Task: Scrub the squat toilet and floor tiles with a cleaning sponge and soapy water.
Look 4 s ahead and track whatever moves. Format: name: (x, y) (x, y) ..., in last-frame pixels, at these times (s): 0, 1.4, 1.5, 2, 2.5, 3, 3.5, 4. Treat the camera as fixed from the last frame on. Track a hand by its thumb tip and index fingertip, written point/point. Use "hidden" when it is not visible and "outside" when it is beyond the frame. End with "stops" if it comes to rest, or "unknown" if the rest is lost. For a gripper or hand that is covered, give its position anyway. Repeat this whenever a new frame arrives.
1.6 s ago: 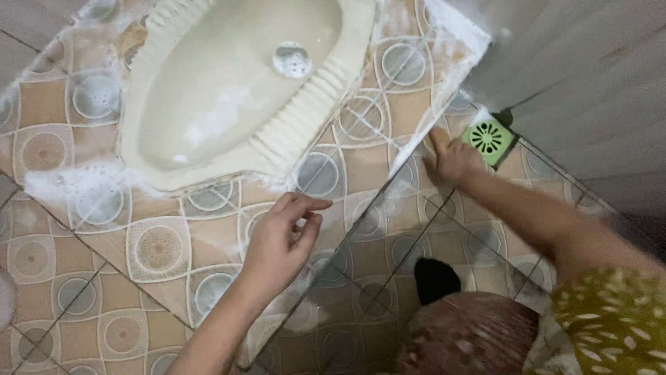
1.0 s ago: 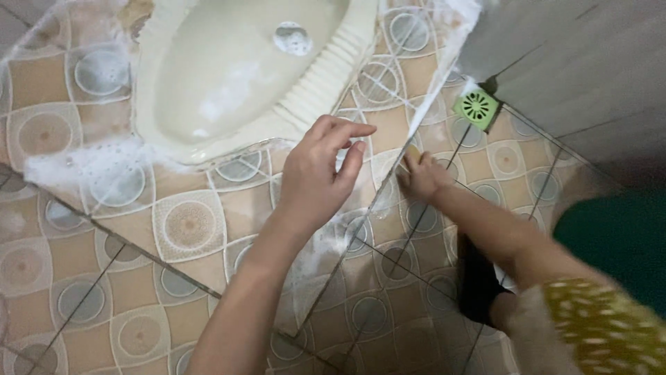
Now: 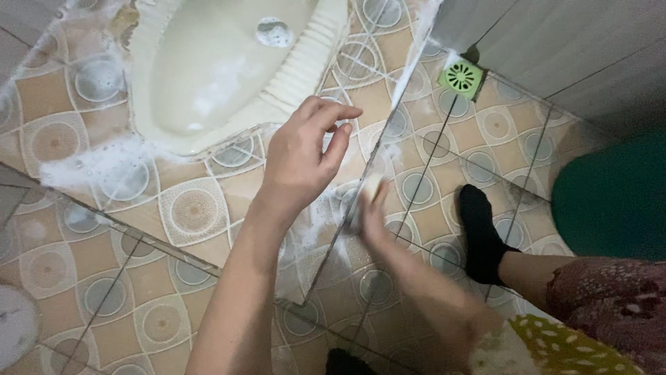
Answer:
oval tan scrub brush with white bristles: (371, 194) (366, 204) (392, 145) (400, 138) (409, 116) (415, 75) (419, 99) (387, 112)
left hand: (346, 131)/(356, 116) (392, 151)/(398, 137) (390, 152)/(396, 140) (393, 146)/(399, 135) (386, 140)/(390, 130) (374, 146)/(377, 135) (343, 154)/(341, 145) (286, 225)/(286, 209)
right hand: (373, 188)/(384, 180) (364, 200)/(381, 190) (397, 141)/(415, 131) (400, 139)/(419, 129) (414, 108)/(434, 100) (410, 92)/(426, 54) (401, 128)/(405, 105) (363, 142)/(369, 116)

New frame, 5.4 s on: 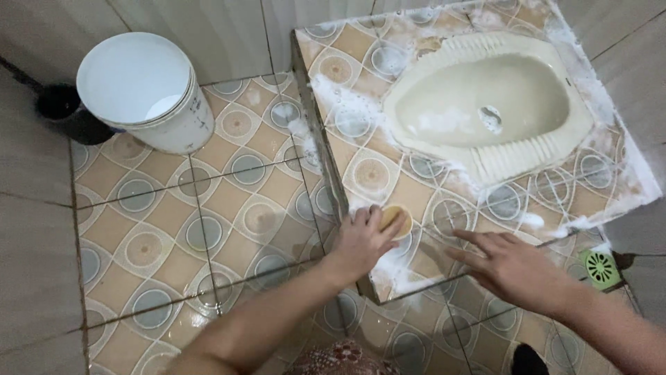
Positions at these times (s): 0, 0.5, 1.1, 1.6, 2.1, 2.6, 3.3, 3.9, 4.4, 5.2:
oval tan scrub brush with white bristles: (391, 222) (361, 175) (318, 200) (294, 65) (365, 47) (384, 42) (277, 47) (288, 100) (288, 77) (287, 81)
left hand: (394, 236)/(396, 202) (365, 191)/(377, 166) (310, 189)/(297, 182) (310, 69)/(293, 47) (360, 61)/(356, 52) (385, 59)/(386, 58) (274, 36)/(256, 37) (286, 83)/(276, 84) (300, 79)/(286, 67) (292, 97)/(294, 74)
right hand: (469, 277)/(444, 245) (476, 237)/(461, 212) (466, 217)/(447, 195) (468, 163)/(452, 148) (471, 136)/(454, 121) (467, 109)/(448, 93) (468, 117)/(448, 105) (478, 144)/(460, 135) (470, 133)/(458, 132) (477, 146)/(466, 143)

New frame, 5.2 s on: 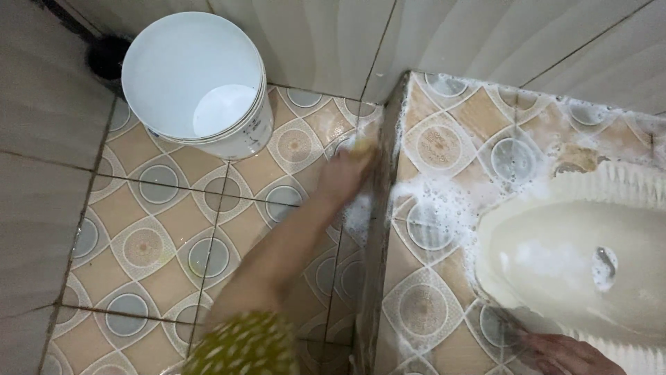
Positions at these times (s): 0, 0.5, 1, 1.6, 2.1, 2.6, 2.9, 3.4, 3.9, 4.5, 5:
oval tan scrub brush with white bristles: (361, 151) (355, 238) (341, 282) (331, 355) outside outside (323, 344) (318, 359) (317, 332) outside (318, 358)
left hand: (358, 170)/(374, 148) (353, 249)/(368, 229) (333, 298)/(357, 282) (319, 367)/(347, 359) outside outside (322, 358)/(318, 348) outside/(321, 373) (298, 360)/(301, 331) outside (309, 368)/(333, 368)
right hand: (545, 356)/(531, 336) (537, 359)/(527, 333) outside/(507, 361) outside outside outside outside outside outside outside outside

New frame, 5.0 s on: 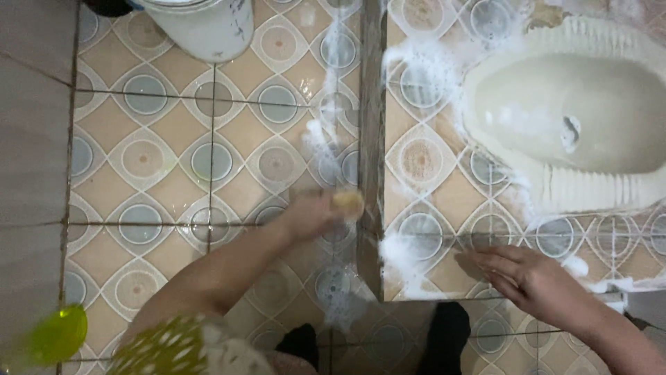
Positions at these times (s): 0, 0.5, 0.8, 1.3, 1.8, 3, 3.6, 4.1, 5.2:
oval tan scrub brush with white bristles: (346, 203) (349, 151) (354, 245) (351, 211) (351, 217) (441, 97) (399, 151) (425, 124) (421, 173)
left hand: (338, 213)/(361, 209) (355, 159)/(340, 131) (355, 236)/(339, 214) (362, 218)/(352, 191) (352, 220)/(340, 190) (426, 152)/(447, 77) (327, 150)/(324, 123) (344, 177)/(342, 159) (208, 57)/(194, 38)
right hand: (488, 280)/(470, 253) (478, 277)/(456, 247) (480, 273)/(461, 248) (476, 268)/(454, 243) (472, 271)/(445, 247) (472, 127)/(464, 106) (407, 177)/(404, 141) (415, 149)/(414, 104) (423, 197)/(401, 177)

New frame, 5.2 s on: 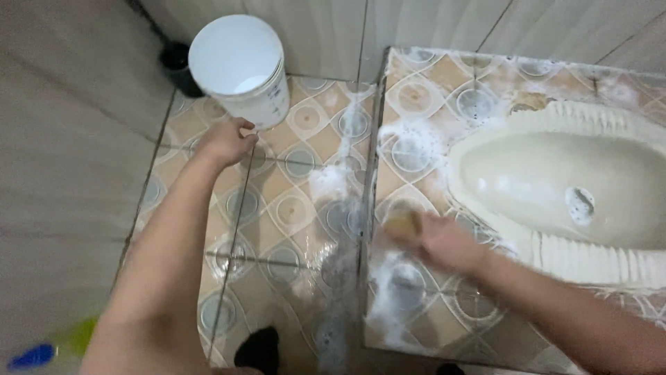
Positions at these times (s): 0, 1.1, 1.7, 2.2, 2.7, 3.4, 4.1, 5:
oval tan scrub brush with white bristles: (402, 226) (437, 54) (368, 71) (381, 81) (368, 119) (363, 109) (335, 119) (307, 105)
left hand: (256, 138)/(250, 127) (305, 107)/(310, 97) (322, 113)/(322, 105) (319, 114)/(322, 107) (319, 116)/(319, 106) (313, 108)/(314, 99) (306, 114)/(309, 105) (298, 111)/(299, 100)
right hand: (405, 247)/(385, 227) (412, 62)/(434, 40) (355, 109)/(355, 81) (357, 109)/(367, 95) (348, 139)/(354, 118) (351, 126)/(355, 98) (325, 136)/(340, 113) (313, 117)/(323, 101)

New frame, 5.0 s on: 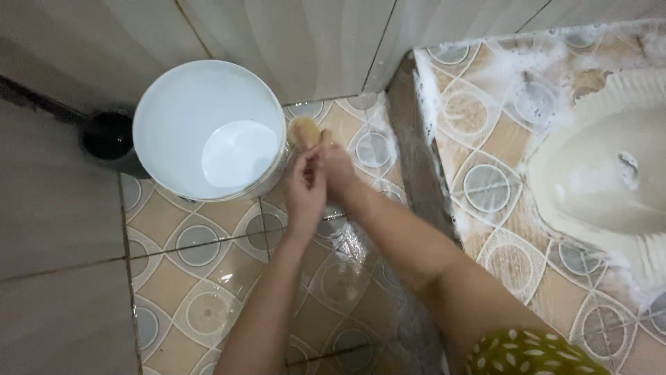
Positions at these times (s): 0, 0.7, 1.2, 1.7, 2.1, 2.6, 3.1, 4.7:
oval tan scrub brush with white bristles: (305, 134) (398, 33) (315, 124) (359, 153) (367, 172) (370, 95) (357, 138) (144, 353)
left hand: (323, 164)/(320, 148) (339, 156)/(338, 136) (337, 158)/(335, 145) (355, 160)/(346, 142) (387, 181)/(372, 154) (385, 107)/(377, 88) (371, 161)/(368, 140) (191, 344)/(154, 332)
right hand: (316, 148)/(323, 124) (369, 63)/(418, 38) (322, 144)/(325, 118) (345, 183)/(349, 155) (420, 251)/(399, 221) (598, 342)/(578, 299) (600, 337)/(568, 301) unknown

